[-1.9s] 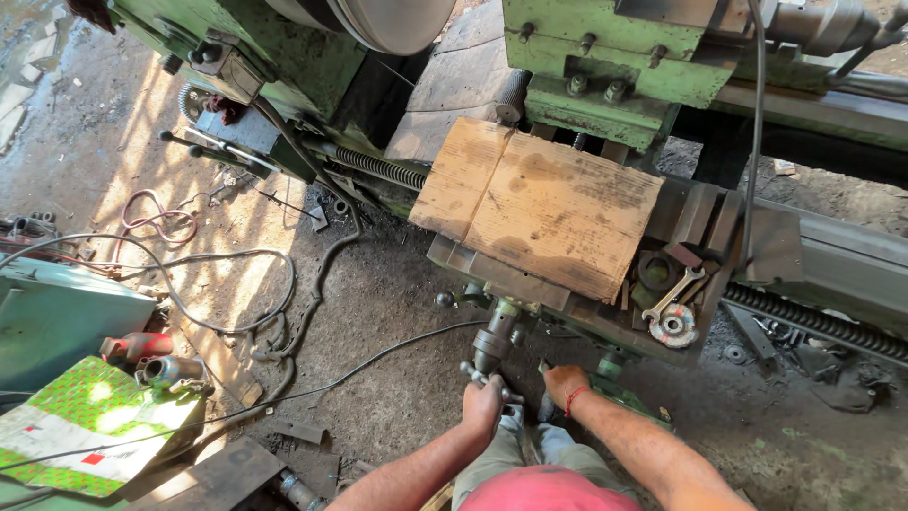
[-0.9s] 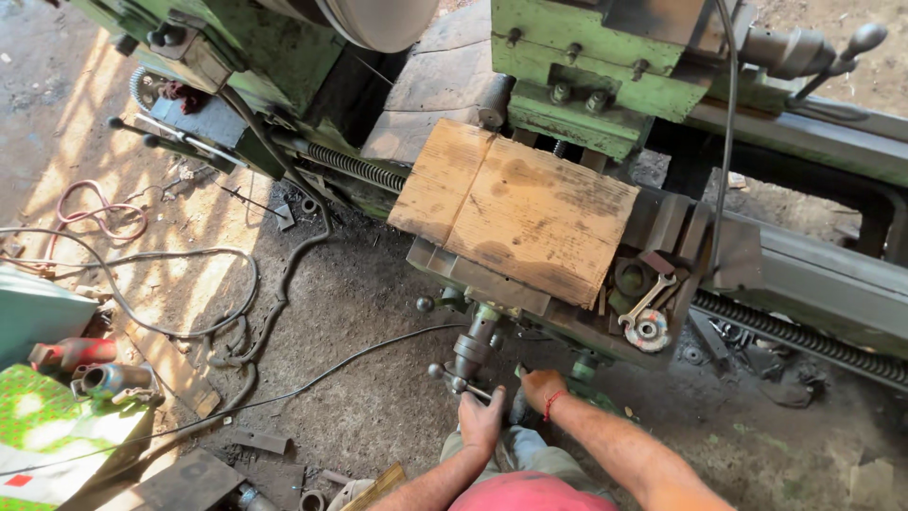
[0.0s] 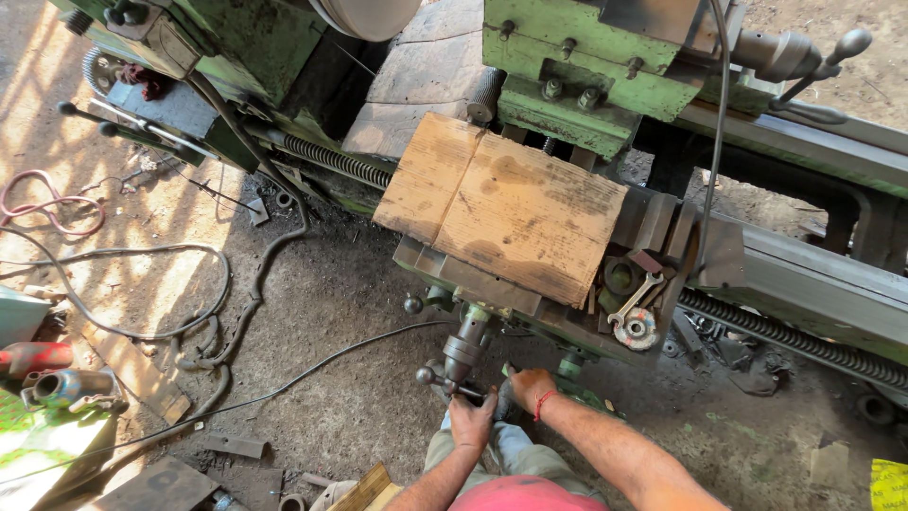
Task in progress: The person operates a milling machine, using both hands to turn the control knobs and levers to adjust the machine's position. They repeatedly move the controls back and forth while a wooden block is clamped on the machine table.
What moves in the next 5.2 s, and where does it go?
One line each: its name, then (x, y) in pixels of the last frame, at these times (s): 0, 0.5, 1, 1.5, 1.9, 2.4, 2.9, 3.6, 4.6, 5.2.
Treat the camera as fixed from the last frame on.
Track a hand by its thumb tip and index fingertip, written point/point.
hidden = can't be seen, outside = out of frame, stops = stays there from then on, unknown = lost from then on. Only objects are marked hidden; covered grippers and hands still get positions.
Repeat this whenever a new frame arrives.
left hand: (494, 389)/(478, 394) (490, 386)/(479, 398) (480, 379)/(462, 379) (464, 392)/(463, 392) (459, 365)/(454, 375) (468, 376)/(457, 373) (477, 374)/(457, 366) (465, 364)/(444, 353) (451, 378)/(424, 380) (439, 363)/(420, 371)
right hand: (516, 383)/(509, 363) (517, 384)/(508, 365) (523, 388)/(529, 365) (525, 382)/(524, 362) (516, 383)/(519, 363) (518, 386)/(522, 365) (523, 387)/(526, 366) (519, 385)/(522, 365) (528, 381)/(529, 362) (529, 379)/(531, 360)

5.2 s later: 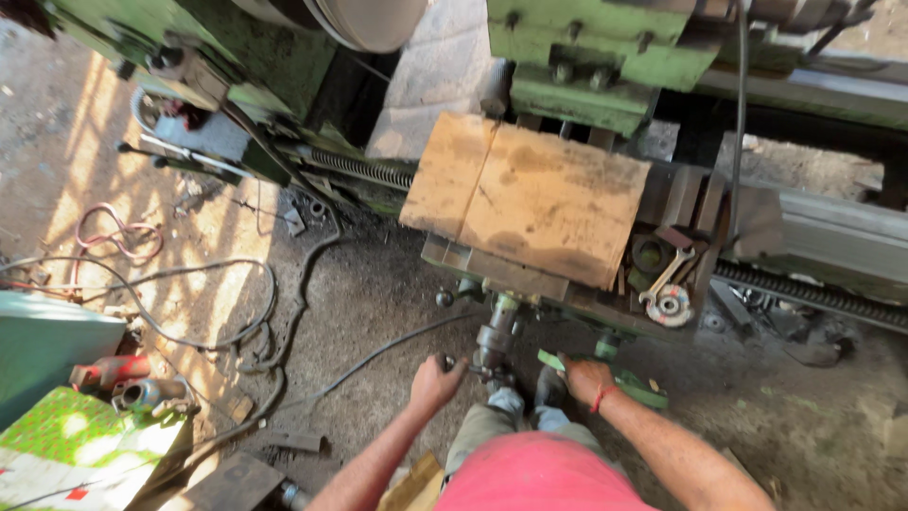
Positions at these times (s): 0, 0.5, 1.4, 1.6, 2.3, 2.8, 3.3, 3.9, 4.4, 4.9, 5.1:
steel ball crank handle: (480, 370) (468, 386) (476, 388) (480, 392) (485, 385) stops
left hand: (466, 360)/(448, 368) (466, 377)/(476, 395) (483, 381)/(483, 390) (484, 379)/(489, 389) (496, 380)/(506, 393) (504, 376)/(502, 391) (521, 383)/(510, 390) (518, 377)/(511, 396) (523, 380)/(513, 384) (493, 372)/(496, 379) (501, 375)/(500, 379)

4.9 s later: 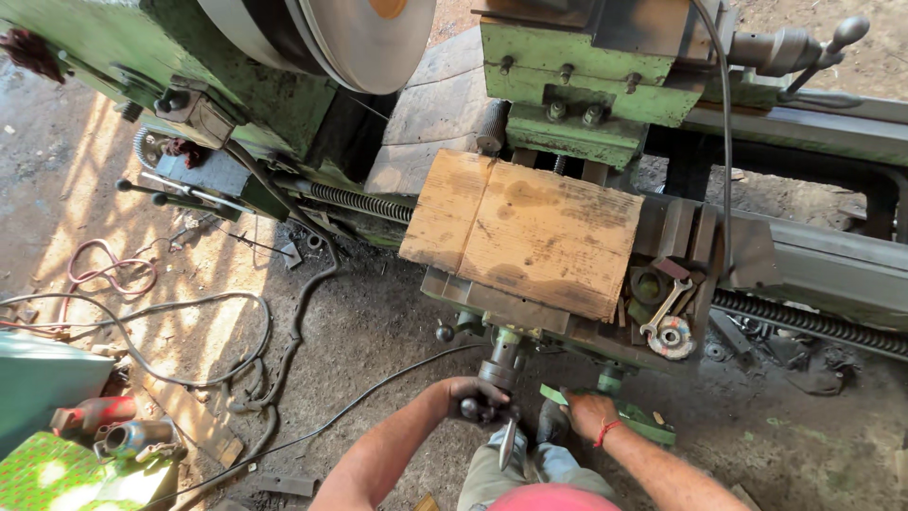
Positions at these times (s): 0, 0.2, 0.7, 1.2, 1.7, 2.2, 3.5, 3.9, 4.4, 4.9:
steel ball crank handle: (488, 412) (492, 411) (499, 388) (521, 369) (518, 373) (499, 400) (490, 404) (482, 427) (485, 416) (494, 405)
green handwheel: (607, 416) (611, 416) (618, 417) (619, 376) (620, 377) (616, 418) (618, 413) (606, 429) (610, 419) (613, 411)
left hand: (504, 399)/(506, 406) (512, 401)/(510, 405) (525, 387)/(516, 384) (546, 360)/(533, 358) (544, 365)/(526, 358) (499, 398)/(462, 364) (470, 380)/(476, 402) (479, 423)/(481, 434) (492, 410)/(487, 418) (504, 405)/(500, 414)
right hand: (561, 406)/(561, 386) (562, 405)/(562, 386) (572, 403)/(574, 383) (600, 375)/(607, 351) (603, 377)/(609, 353) (567, 404)/(574, 395) (567, 399)/(568, 380) (565, 427)/(568, 411) (564, 410)/(566, 391) (564, 400)/(565, 381)

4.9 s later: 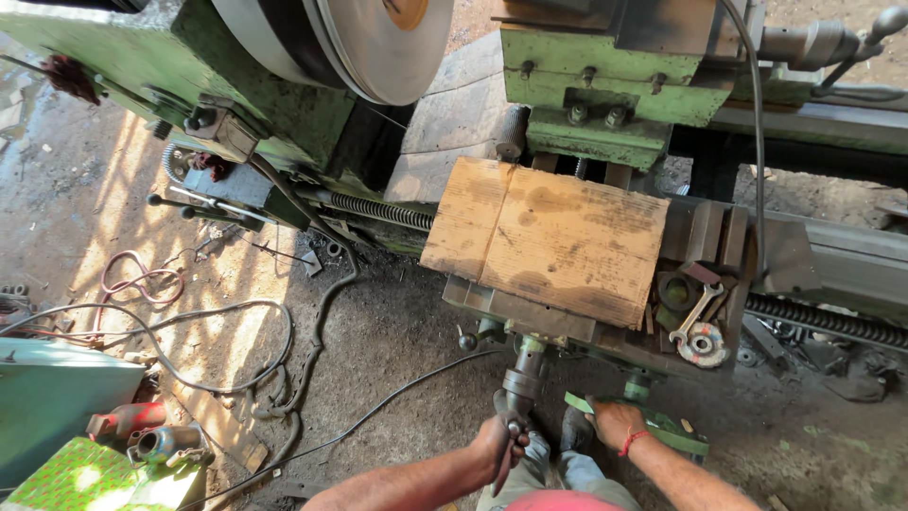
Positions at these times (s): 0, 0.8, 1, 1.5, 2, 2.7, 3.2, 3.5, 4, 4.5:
left hand: (521, 419)/(517, 429) (533, 416)/(540, 430) (533, 417)/(542, 431) (535, 422)/(541, 439) (536, 418)/(541, 437) (508, 442)/(503, 444) (558, 442)/(548, 437) (563, 443)/(557, 453) (554, 463)/(512, 429) (534, 459)/(497, 400)

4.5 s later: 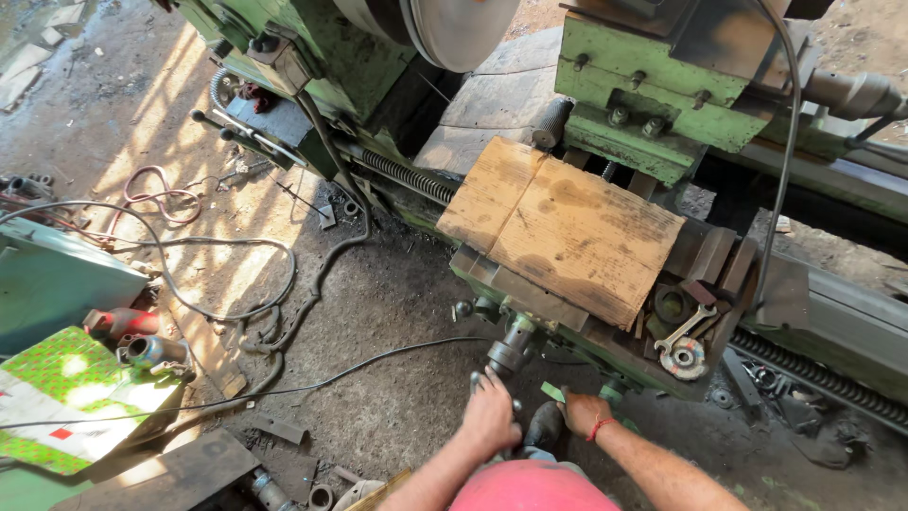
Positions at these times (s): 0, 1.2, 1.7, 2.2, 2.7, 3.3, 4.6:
left hand: (509, 427)/(484, 367) (489, 406)/(485, 397) (488, 401)/(479, 392) (483, 398)/(479, 396) (477, 394)/(473, 397) (476, 397)/(471, 395) (481, 397)/(473, 386)
right hand: (554, 404)/(560, 385) (553, 402)/(558, 387) (559, 406)/(571, 395) stops

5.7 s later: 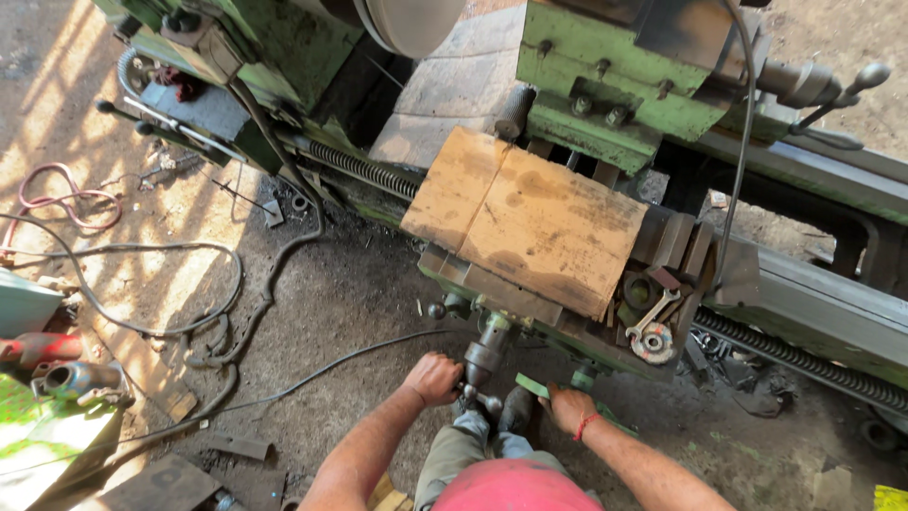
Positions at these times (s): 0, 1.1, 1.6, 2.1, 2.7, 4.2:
green handwheel: (575, 407) (572, 404) (571, 406) (554, 408) (557, 405) (567, 400)
left hand: (455, 390)/(451, 379) (457, 388)/(455, 375) (457, 395)/(457, 378) (448, 395)/(449, 381) (450, 394)/(456, 376) (473, 391)/(447, 359)

